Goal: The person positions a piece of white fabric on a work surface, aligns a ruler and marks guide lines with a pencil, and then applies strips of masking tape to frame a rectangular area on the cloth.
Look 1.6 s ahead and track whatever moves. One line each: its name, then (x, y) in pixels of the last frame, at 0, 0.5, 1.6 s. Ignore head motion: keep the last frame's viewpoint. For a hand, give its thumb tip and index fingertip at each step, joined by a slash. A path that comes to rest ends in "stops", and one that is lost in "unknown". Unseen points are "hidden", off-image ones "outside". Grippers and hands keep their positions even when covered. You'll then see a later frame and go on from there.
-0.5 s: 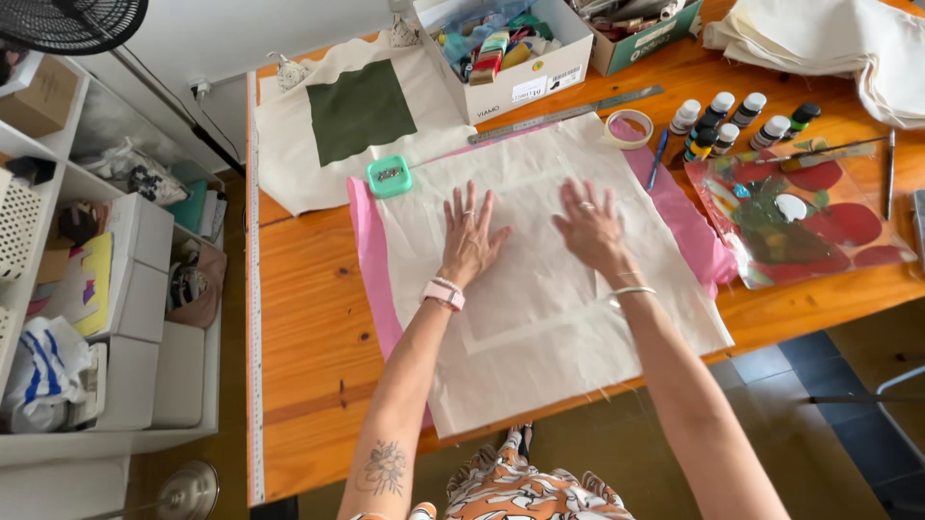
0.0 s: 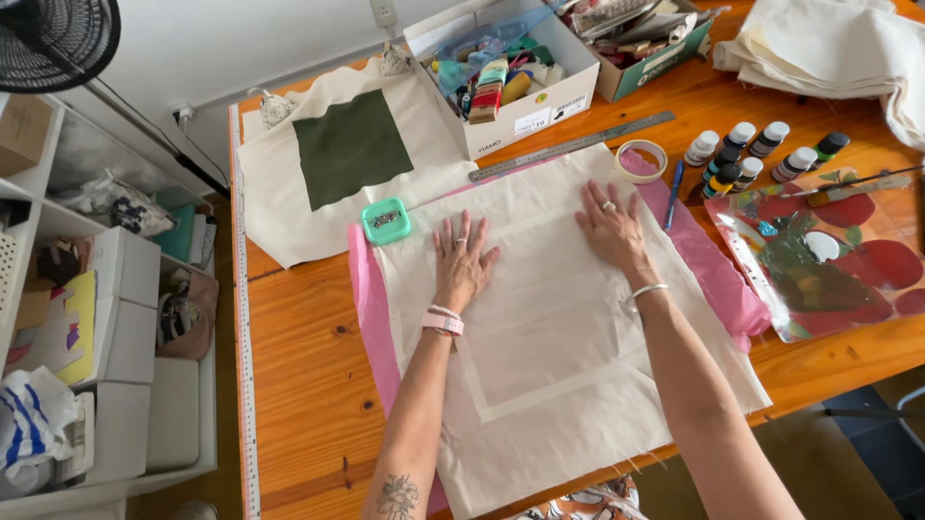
left hand: (499, 250)/(485, 219) (491, 248)/(478, 215) (650, 263)/(629, 221)
right hand: (574, 212)/(581, 185) (593, 202)/(610, 170) (815, 214)/(811, 203)

